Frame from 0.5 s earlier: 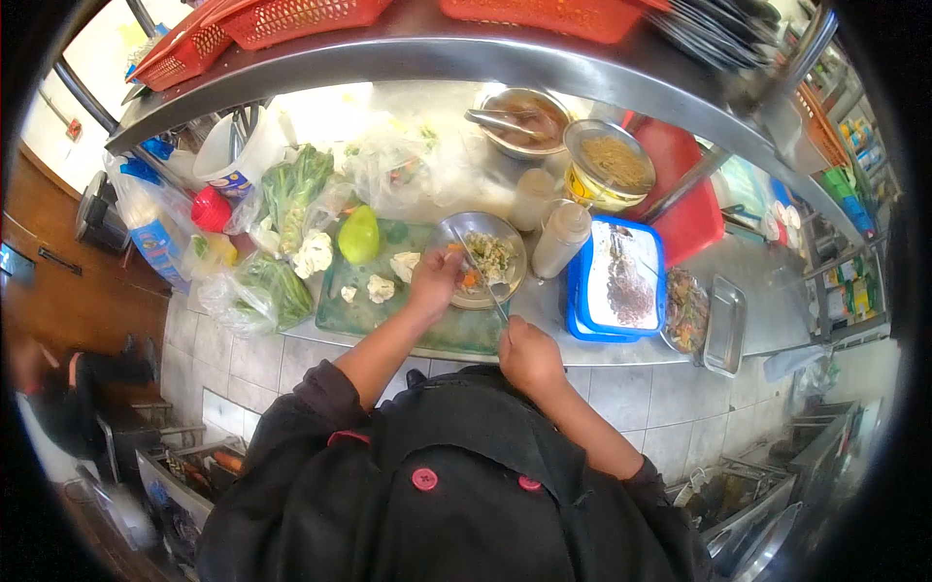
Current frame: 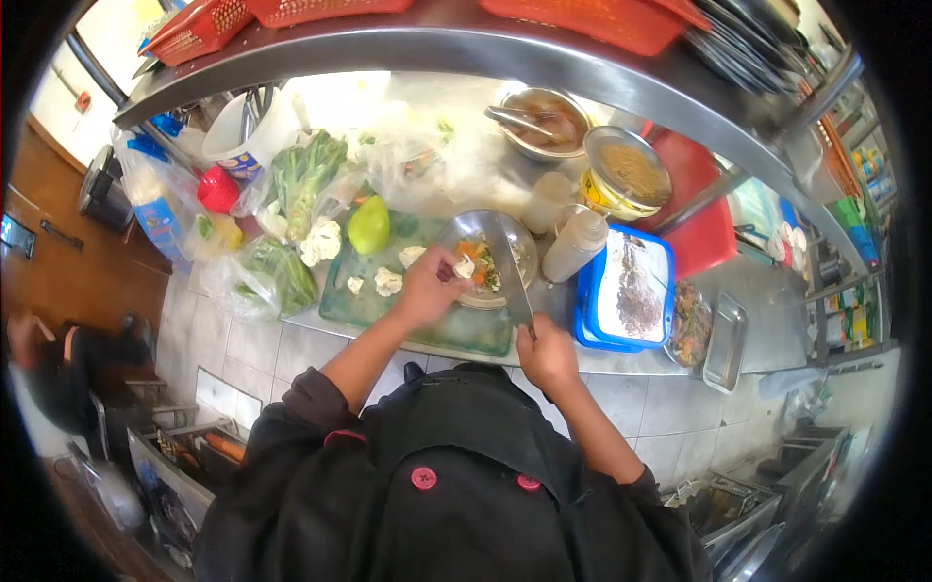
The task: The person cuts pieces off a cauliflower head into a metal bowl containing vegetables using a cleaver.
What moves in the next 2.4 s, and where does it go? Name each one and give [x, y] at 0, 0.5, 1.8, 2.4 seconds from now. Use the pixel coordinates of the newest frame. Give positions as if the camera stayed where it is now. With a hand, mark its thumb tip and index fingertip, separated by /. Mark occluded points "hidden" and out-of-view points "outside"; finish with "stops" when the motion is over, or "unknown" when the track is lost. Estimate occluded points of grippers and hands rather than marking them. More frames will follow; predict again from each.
steel cleaver: [508, 276] [487, 286] [429, 306] [439, 311]
small cauliflower floret: [463, 268] [458, 273] [395, 288] [401, 286]
left hand: [469, 278]/[456, 260] [461, 280]/[454, 261] [392, 295]/[386, 285] [400, 297]/[396, 281]
right hand: [522, 325]/[529, 325] [509, 339]/[519, 339] [457, 344]/[469, 341] [467, 355]/[480, 350]

